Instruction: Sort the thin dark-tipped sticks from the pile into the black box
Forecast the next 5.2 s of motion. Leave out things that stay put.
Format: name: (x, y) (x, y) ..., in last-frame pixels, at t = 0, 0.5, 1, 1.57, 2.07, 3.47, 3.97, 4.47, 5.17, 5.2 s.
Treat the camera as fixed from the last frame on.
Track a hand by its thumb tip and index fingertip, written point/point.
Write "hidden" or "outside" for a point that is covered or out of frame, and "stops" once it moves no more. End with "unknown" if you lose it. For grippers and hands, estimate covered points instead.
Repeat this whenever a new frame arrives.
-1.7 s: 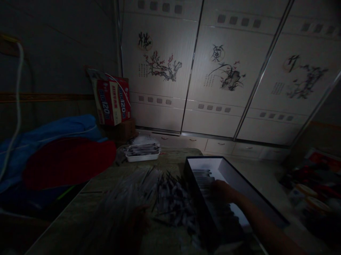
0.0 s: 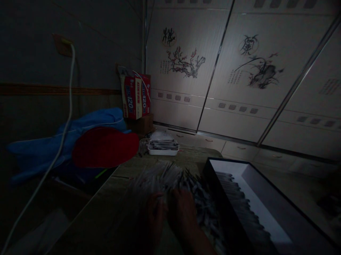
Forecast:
right hand: (172, 203)/(171, 200) (171, 200)/(170, 197) (164, 200)/(162, 195) (181, 201)/(175, 197) (191, 205)/(186, 202) (181, 218)/(178, 214) (179, 208)/(176, 204) (177, 206)/(174, 206) (183, 211)/(181, 210) (183, 211)/(181, 210)

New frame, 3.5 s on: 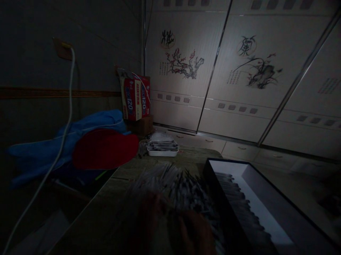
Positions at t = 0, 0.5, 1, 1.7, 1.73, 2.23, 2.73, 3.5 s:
right hand: (180, 220)/(177, 216) (178, 209)/(176, 205) (176, 207)/(173, 207) (182, 212)/(180, 211) (182, 212)/(180, 211) (182, 213)/(179, 213) (182, 212)/(180, 213) (181, 214)/(179, 218)

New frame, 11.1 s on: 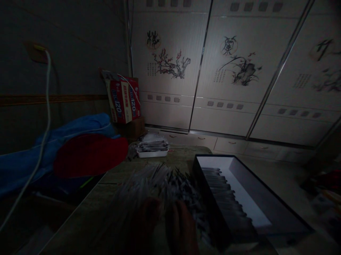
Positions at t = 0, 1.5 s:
left hand: (159, 205)/(161, 204) (149, 189)/(152, 187)
right hand: (175, 213)/(175, 204) (166, 219)/(162, 218)

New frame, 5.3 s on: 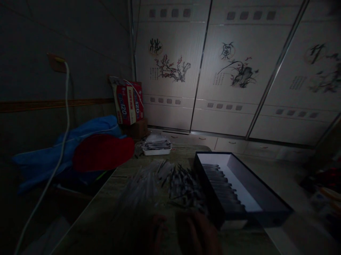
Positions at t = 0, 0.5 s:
right hand: (190, 221)/(185, 215) (172, 222)/(165, 216)

